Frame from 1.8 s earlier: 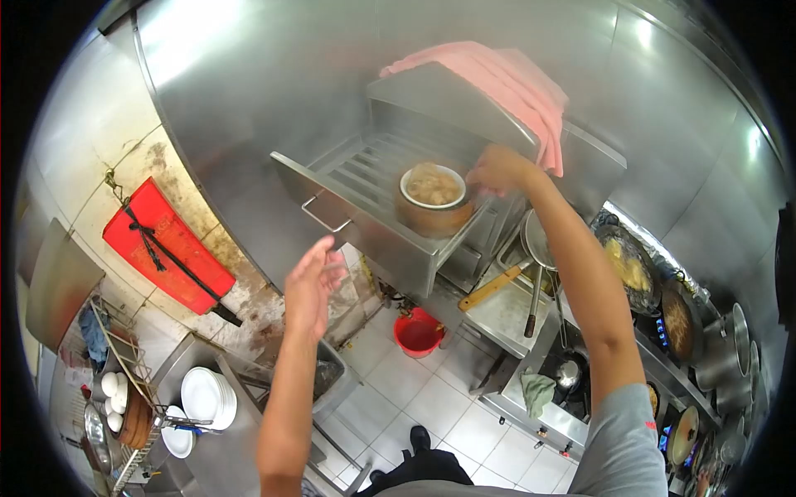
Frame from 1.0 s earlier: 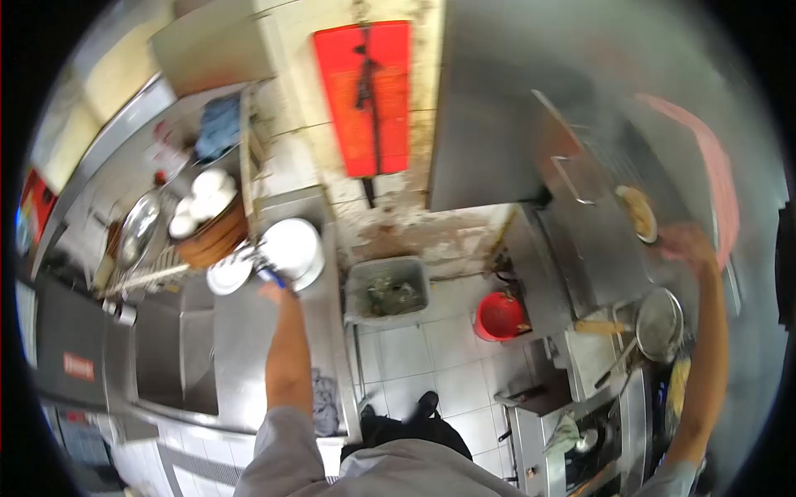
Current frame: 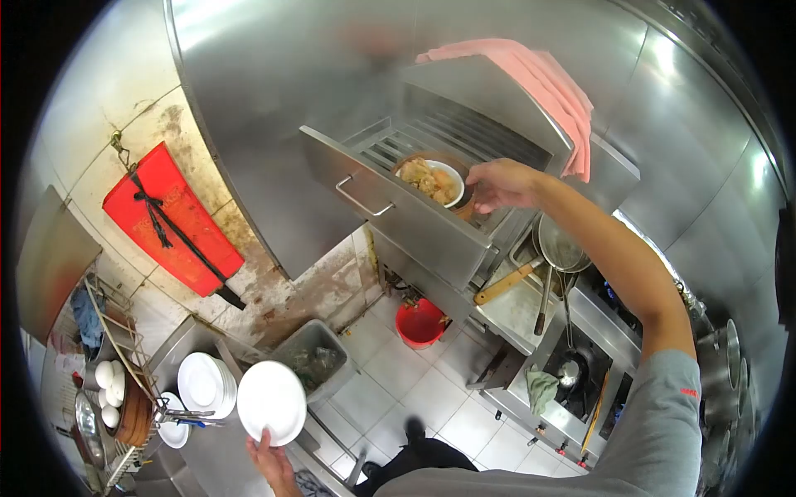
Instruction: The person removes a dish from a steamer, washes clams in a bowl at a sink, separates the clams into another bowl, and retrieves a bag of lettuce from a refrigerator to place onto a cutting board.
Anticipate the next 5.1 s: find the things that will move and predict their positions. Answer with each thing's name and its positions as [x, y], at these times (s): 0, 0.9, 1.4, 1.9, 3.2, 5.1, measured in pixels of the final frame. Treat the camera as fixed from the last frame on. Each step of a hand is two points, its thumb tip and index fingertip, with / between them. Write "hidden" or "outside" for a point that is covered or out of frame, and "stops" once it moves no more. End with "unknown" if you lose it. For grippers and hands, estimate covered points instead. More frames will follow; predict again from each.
bamboo steamer basket with dish of food: [433, 184] [335, 224] [239, 400] [289, 416] outside hidden
small white plate: [271, 403] [334, 301] [265, 397] [298, 421] outside hidden
left hand: [263, 429]/[252, 424] [262, 319]/[269, 292] [230, 429]/[226, 406] [268, 458]/[257, 435] outside unknown
right hand: [468, 175]/[467, 182] [411, 162]/[414, 179] [257, 371]/[271, 366] [307, 278]/[312, 287] [306, 278]/[300, 274] unknown

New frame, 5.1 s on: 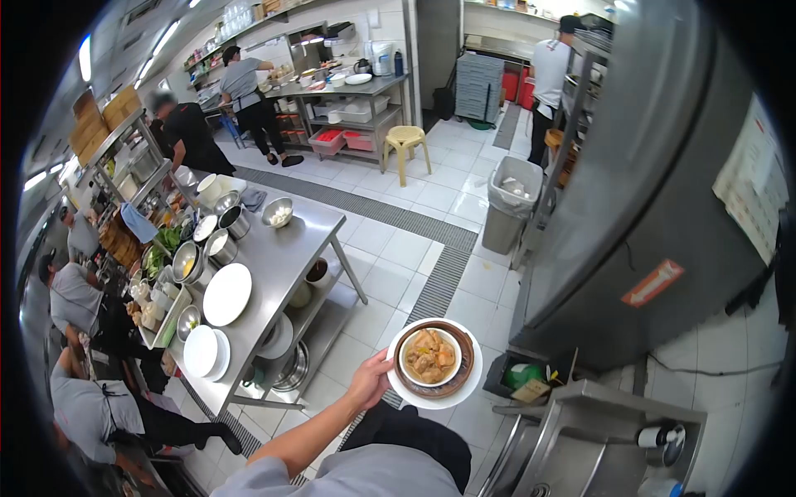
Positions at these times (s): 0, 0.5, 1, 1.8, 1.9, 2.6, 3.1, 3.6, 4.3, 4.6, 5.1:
bamboo steamer basket with dish of food: hidden hidden [374, 155] [340, 98] [336, 95] [318, 96] [325, 93] [323, 92] hidden hidden hidden
small white plate: hidden hidden [378, 161] [343, 100] [338, 97] [320, 98] [326, 95] [324, 95] hidden hidden hidden

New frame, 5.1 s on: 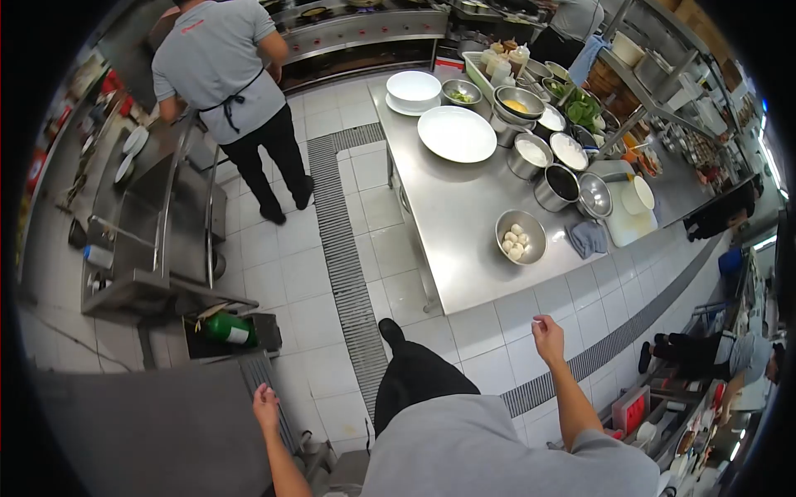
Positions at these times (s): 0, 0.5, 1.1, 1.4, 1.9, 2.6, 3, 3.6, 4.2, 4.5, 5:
steel bowl of clams: hidden hidden [165, 250] [165, 250] [165, 250] [163, 250] [154, 250] [140, 246] [129, 241] [131, 251] [132, 249]
left hand: [272, 388]/[269, 384] [292, 386]/[294, 384] [218, 246]/[219, 245] [201, 189]/[202, 187] [151, 250]/[154, 251] [166, 262]/[168, 267] [158, 263]/[158, 267] [148, 259]/[146, 263] [136, 256]/[135, 260] stops
right hand: [533, 322]/[533, 315] [448, 170]/[457, 154] [407, 144]/[415, 136] [294, 141]/[292, 135] [188, 140]/[187, 140] [130, 240]/[131, 242] [131, 241]/[133, 243] [120, 236]/[120, 241] [119, 231]/[120, 234] [119, 228]/[118, 232] [180, 244]/[182, 245]

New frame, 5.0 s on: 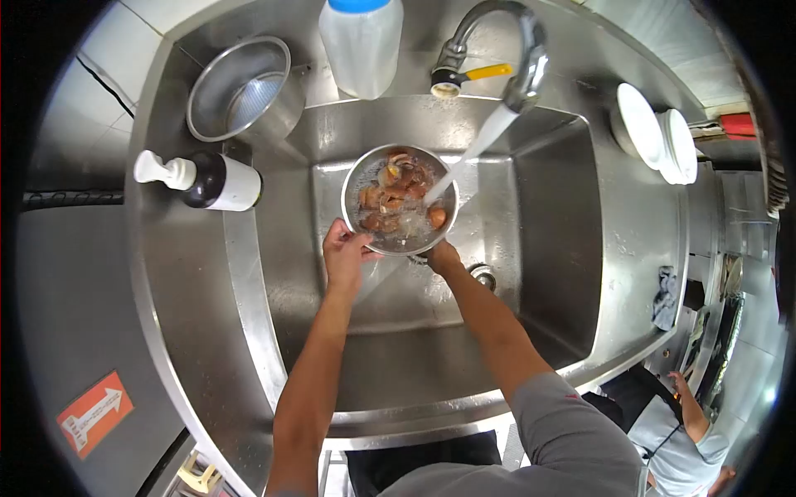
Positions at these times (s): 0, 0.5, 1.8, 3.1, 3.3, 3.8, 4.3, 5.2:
steel bowl of clams: [399, 199] [399, 212] [435, 220] [439, 223] [424, 216] [440, 206] [404, 280] [420, 212]
left hand: [368, 231]/[359, 228] [366, 242]/[356, 242] [396, 238]/[384, 237] [405, 256]/[398, 242] [399, 253]/[393, 237] [410, 238]/[406, 225] [356, 316]/[344, 321] [393, 249]/[383, 244]
right hand: [427, 247]/[426, 243] [413, 232]/[411, 215] [429, 247]/[427, 234] [467, 260]/[459, 250] [477, 231]/[469, 216] [445, 175]/[444, 166] [352, 289]/[404, 232] [433, 177]/[432, 173]

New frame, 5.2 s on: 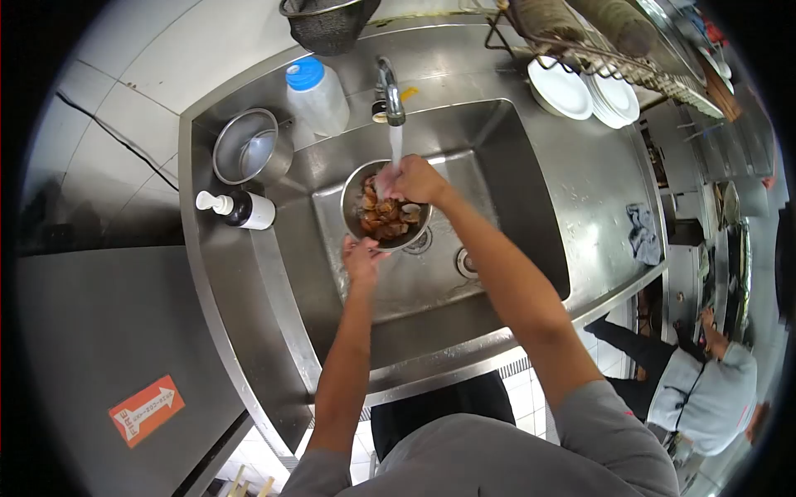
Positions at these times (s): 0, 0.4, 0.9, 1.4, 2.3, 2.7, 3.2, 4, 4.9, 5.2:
steel bowl of clams: [387, 205] [394, 198] [389, 193] [386, 204] [314, 274] [311, 305] [350, 216] [386, 201] [406, 188] [405, 186]
left hand: [376, 238]/[368, 235] [375, 226]/[368, 224] [371, 220]/[366, 213] [372, 234]/[367, 228] [295, 328]/[290, 338] [299, 366]/[294, 379] [349, 253]/[341, 252] [371, 234]/[366, 229] [397, 226]/[390, 229] [396, 226]/[389, 228]
right hand: [384, 177]/[386, 176] [384, 166]/[402, 167] [389, 173]/[384, 169] [396, 183]/[400, 186] [280, 301]/[297, 242] [275, 330]/[291, 268] [370, 169]/[365, 153] [391, 162]/[376, 165] [381, 178]/[386, 172] [376, 174]/[377, 170]

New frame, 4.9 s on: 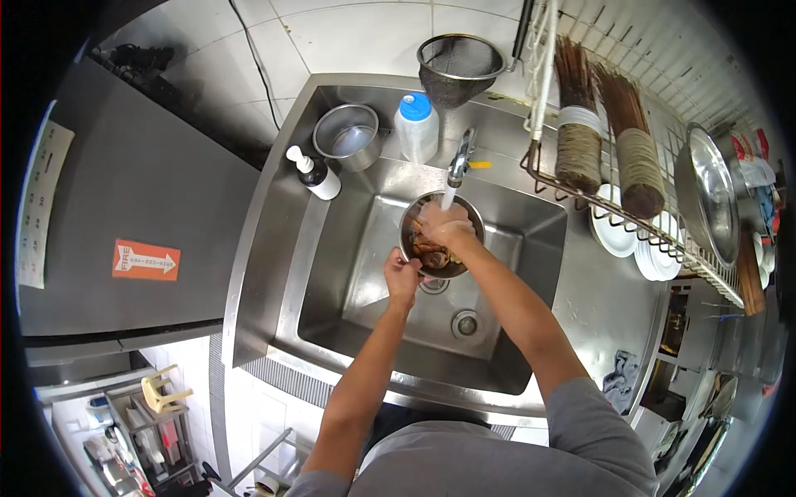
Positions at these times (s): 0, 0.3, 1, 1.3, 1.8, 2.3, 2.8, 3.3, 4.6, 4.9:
steel bowl of clams: [442, 235] [441, 233] [441, 231] [442, 234] [385, 264] [296, 334] [248, 461] outside outside outside
yellow faucet lever: [480, 164] [480, 164] [480, 164] [480, 164] [479, 177] [450, 195] [450, 195] hidden hidden hidden
left hand: [419, 258]/[412, 257] [418, 258]/[412, 256] [423, 254]/[416, 254] [424, 256]/[416, 255] [369, 294]/[365, 285] [306, 360]/[298, 356] [275, 462]/[275, 470] outside outside outside
right hand: [428, 217]/[435, 214] [428, 211]/[431, 209] [443, 202]/[443, 196] [449, 200]/[449, 197] [477, 204]/[480, 171] [332, 333]/[328, 319] [273, 442]/[260, 444] outside outside outside

